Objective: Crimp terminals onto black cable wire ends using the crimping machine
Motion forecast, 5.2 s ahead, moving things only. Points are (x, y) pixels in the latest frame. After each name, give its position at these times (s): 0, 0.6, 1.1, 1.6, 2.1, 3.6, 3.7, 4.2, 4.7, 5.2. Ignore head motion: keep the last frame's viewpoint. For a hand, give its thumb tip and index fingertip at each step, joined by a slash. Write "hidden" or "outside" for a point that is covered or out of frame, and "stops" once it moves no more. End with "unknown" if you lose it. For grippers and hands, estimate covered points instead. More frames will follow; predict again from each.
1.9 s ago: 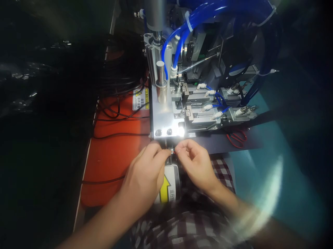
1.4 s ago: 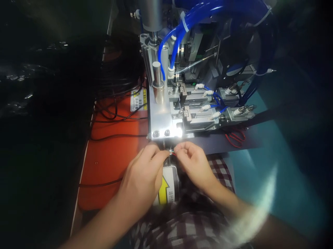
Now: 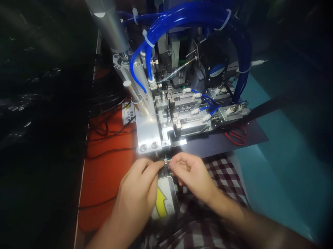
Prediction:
black cable with stripped wire ends: (101, 203) (100, 203) (100, 205) (97, 205) stops
left hand: (155, 169)/(163, 164) (153, 170)/(163, 164) (154, 172)/(163, 164) (152, 172)/(164, 165) stops

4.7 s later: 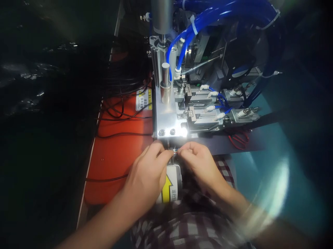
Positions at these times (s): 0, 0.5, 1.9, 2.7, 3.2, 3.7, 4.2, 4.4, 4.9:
black cable with stripped wire ends: (109, 180) (108, 181) (105, 183) (105, 179) (105, 180) (94, 191) (77, 181) (96, 155) (97, 137)
left hand: (161, 158)/(173, 154) (161, 158)/(173, 154) (160, 161)/(171, 156) (160, 157)/(170, 156) (161, 158)/(172, 156) (148, 164)/(160, 155) (124, 164)/(138, 156) (118, 173)/(136, 155) (122, 157)/(137, 145)
right hand: (178, 152)/(181, 155) (177, 148)/(179, 153) (181, 146)/(180, 156) (176, 147)/(182, 159) (178, 146)/(181, 157) (179, 150)/(180, 160) (177, 152)/(182, 160) (177, 152)/(181, 159) (209, 174)/(208, 181)

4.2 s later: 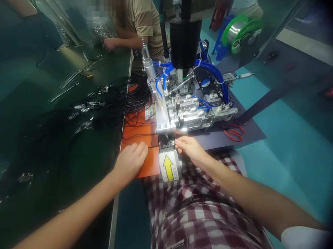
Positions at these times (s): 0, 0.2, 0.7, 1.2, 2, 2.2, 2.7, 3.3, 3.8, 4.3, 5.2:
black cable with stripped wire ends: (119, 154) (126, 142) (125, 134) (141, 131) stops
black cable with stripped wire ends: hidden hidden hidden hidden (110, 146) (128, 153) (135, 150) (126, 152) (128, 167) (126, 168) (127, 166)
left hand: (140, 152)/(149, 148) (137, 158)/(147, 148) (139, 148)/(148, 141) (137, 135)/(144, 130) (100, 150)/(108, 144) (118, 151)/(124, 140) (102, 194)/(111, 176) (168, 173)/(172, 167) (178, 156)/(180, 160) (171, 151)/(173, 153) (172, 153)/(172, 154)
right hand: (172, 140)/(177, 146) (172, 140)/(177, 146) (199, 155)/(202, 164) (191, 185)/(199, 193) (155, 196)/(154, 194) (138, 195)/(138, 183) (172, 191)/(167, 185) (171, 165)/(170, 175) (180, 153)/(187, 163) (174, 151)/(176, 155) (173, 151)/(177, 151)

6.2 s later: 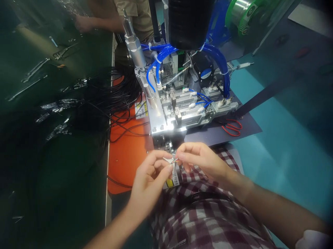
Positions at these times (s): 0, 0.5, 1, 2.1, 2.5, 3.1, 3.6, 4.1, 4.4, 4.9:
black cable with stripped wire ends: (119, 183) (120, 185) (123, 182) (118, 186) (118, 183) (117, 188) (115, 192) (114, 192) (115, 186) (117, 180)
left hand: (173, 165)/(172, 161) (177, 167)/(177, 170) (178, 172)/(180, 179) (176, 171)/(178, 175) (174, 168)/(175, 170) (171, 162)/(170, 163) (170, 160)/(168, 166) (168, 159)/(167, 166) (167, 152)/(165, 160) (166, 149)/(166, 154)
right hand: (176, 155)/(179, 162) (180, 166)/(183, 169) (183, 170)/(187, 174) (178, 165)/(182, 170) (177, 163)/(179, 167) (169, 165)/(174, 176) (172, 158)/(176, 162) (172, 151)/(173, 159) (167, 152)/(170, 155) (166, 150)/(170, 154)

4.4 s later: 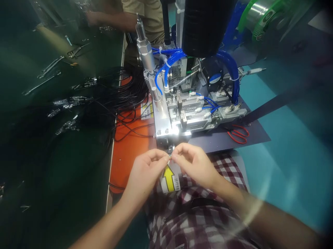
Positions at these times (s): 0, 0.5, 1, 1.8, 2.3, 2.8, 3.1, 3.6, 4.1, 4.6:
black cable with stripped wire ends: (117, 187) (120, 181) (122, 185) (120, 184) (123, 168) (124, 167) (124, 166) (124, 167) stops
left hand: (170, 156)/(168, 164) (169, 152)/(169, 158) (172, 154)/(170, 159) (173, 156)/(173, 155) (165, 155)/(172, 150) (160, 157)/(171, 151) (159, 160)/(172, 149) (161, 157)/(171, 149) stops
right hand: (170, 156)/(173, 159) (170, 154)/(174, 159) (173, 154)/(176, 159) (178, 149)/(181, 157) (177, 144)/(181, 152) (176, 144)/(180, 151) (175, 143)/(180, 151) (175, 143)/(179, 151) (176, 144)/(179, 152) (177, 144)/(180, 154)

